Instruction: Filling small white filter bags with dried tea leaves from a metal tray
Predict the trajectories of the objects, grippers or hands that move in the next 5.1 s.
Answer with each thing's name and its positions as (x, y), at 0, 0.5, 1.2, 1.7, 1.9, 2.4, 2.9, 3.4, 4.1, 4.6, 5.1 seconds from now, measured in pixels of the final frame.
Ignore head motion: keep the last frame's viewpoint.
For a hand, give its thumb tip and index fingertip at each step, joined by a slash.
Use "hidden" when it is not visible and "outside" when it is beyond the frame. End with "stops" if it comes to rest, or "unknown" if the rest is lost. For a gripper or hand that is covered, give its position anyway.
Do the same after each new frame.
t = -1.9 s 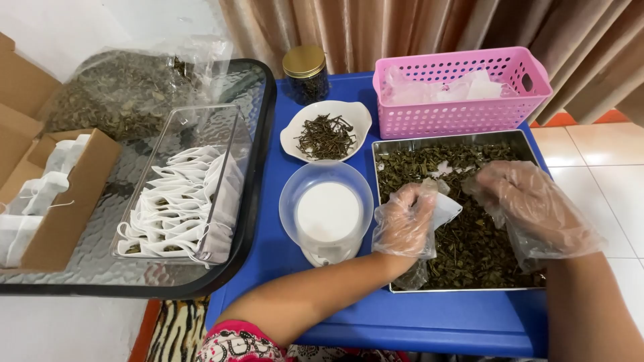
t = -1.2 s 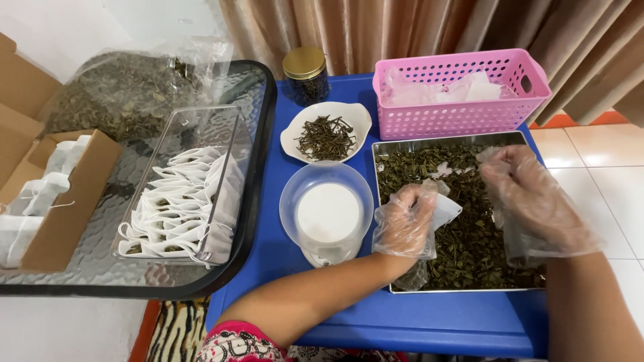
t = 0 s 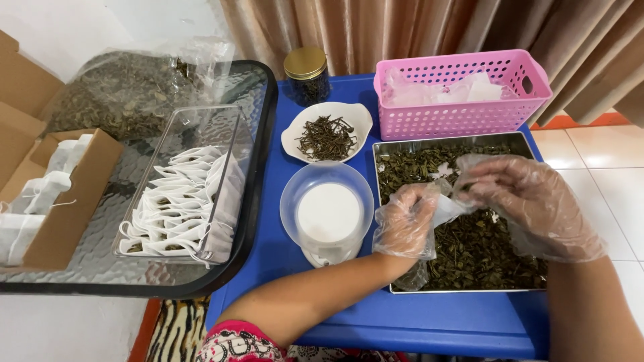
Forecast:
right hand: (479, 191)/(467, 175) (469, 199)/(456, 196) (463, 190)/(457, 186) (457, 197)/(450, 195) (457, 198)/(449, 198) (455, 200)/(449, 202) (456, 200)/(448, 194) (448, 208)/(444, 206) (459, 197)/(455, 191) (457, 195)/(454, 190) (455, 194)/(449, 195)

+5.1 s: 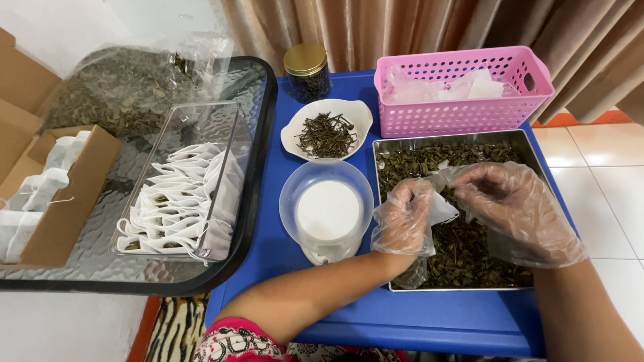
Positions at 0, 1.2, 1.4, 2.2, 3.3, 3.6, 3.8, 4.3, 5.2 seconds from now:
small white filter bag: (440, 208) (444, 212) (444, 210) (436, 206) (445, 196) (444, 199) (439, 197) (433, 193) (434, 194)
left hand: (425, 190)/(428, 187) (433, 197)/(436, 198) (434, 194)/(436, 201) (428, 194)/(430, 195) (451, 220)/(450, 176) (455, 217)/(455, 192) (455, 212)/(450, 192) (450, 207)/(432, 177) (439, 205)/(429, 187)
right hand: (456, 192)/(450, 193) (451, 196)/(444, 192) (448, 201)/(443, 199) (439, 229)/(430, 208) (440, 211)/(427, 220) (440, 214)/(427, 216) (453, 205)/(438, 187) (449, 207)/(433, 194) (456, 185)/(446, 174)

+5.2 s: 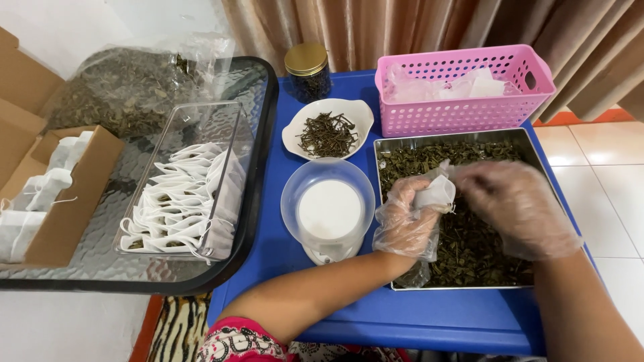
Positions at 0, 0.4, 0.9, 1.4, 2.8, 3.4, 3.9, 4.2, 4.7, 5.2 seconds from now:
left hand: (441, 204)/(431, 186) (444, 209)/(433, 186) (437, 207)/(432, 187) (439, 200)/(424, 178) (442, 210)/(436, 185) (444, 209)/(435, 182) (445, 206)/(432, 182) (456, 208)/(436, 182) (441, 201)/(437, 188) (436, 199)/(428, 186)
right hand: (458, 184)/(449, 173) (479, 186)/(475, 178) (463, 192)/(448, 183) (454, 205)/(443, 196) (462, 192)/(453, 181) (476, 182)/(463, 174) (450, 199)/(444, 183) (467, 181)/(454, 174) (458, 192)/(447, 177) (439, 229)/(436, 221)

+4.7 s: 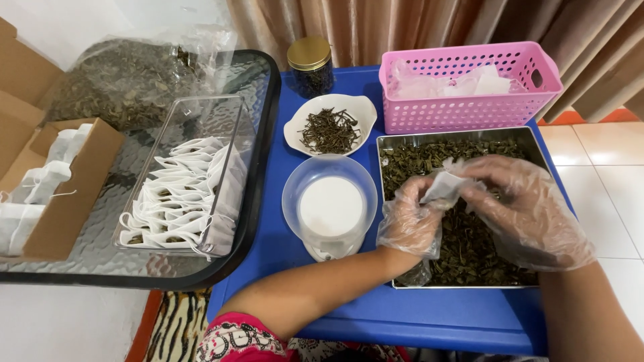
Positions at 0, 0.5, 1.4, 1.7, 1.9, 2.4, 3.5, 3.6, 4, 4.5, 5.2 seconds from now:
small white filter bag: (446, 187) (439, 182) (449, 189) (452, 193) (452, 193) (450, 194) (452, 192) (452, 195) (449, 202) (450, 208) (474, 187)
left hand: (444, 200)/(440, 186) (439, 198)/(431, 184) (446, 199)/(440, 186) (447, 203)/(440, 188) (447, 204)/(442, 190) (446, 205)/(444, 194) (448, 205)/(446, 195) (447, 208)/(447, 197) (463, 210)/(455, 194) (450, 209)/(457, 213) (474, 214)/(464, 225)
right hand: (463, 190)/(451, 175) (442, 228)/(439, 219) (495, 161)/(496, 157) (490, 176)/(489, 167) (496, 173)/(495, 164) (485, 186)/(476, 171) (459, 198)/(455, 186) (456, 203)/(449, 192) (456, 203)/(453, 186) (457, 199)/(449, 196) (492, 166)/(489, 166)

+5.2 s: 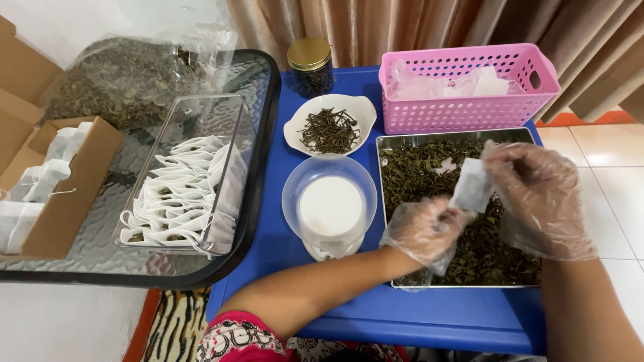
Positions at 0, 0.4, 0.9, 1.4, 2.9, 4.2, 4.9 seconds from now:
small white filter bag: (472, 186) (465, 175) (429, 176) (321, 201) stops
left hand: (472, 212)/(462, 223) (490, 331)/(507, 262) (488, 313)/(502, 265) (487, 280)/(490, 265) (476, 282)/(487, 265) (475, 281)/(483, 264) (484, 290)/(492, 267)
right hand: (490, 164)/(487, 164) (491, 170)/(477, 173) (449, 185)/(434, 182) (362, 180)/(344, 155) (394, 197)/(393, 180) stops

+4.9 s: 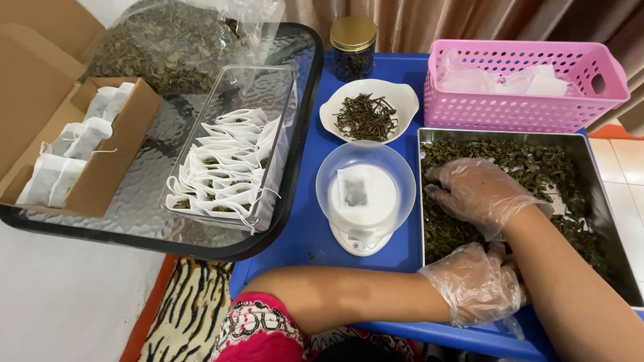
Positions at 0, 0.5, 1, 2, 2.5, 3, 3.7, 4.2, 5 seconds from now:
left hand: (517, 298)/(527, 275) (509, 293)/(518, 280) (514, 302)/(517, 281) (509, 294)/(518, 278) (505, 292)/(517, 278) (506, 292)/(513, 278) (501, 291)/(502, 276) (491, 331)/(506, 296) (175, 153)/(141, 105)
right hand: (430, 194)/(428, 175) (430, 194)/(428, 175) (430, 194)/(429, 175) (431, 195)/(428, 174) (432, 195)/(428, 175) (431, 195)/(429, 175) (430, 168)/(430, 167) (347, 200)/(359, 202) (356, 186)/(334, 182)

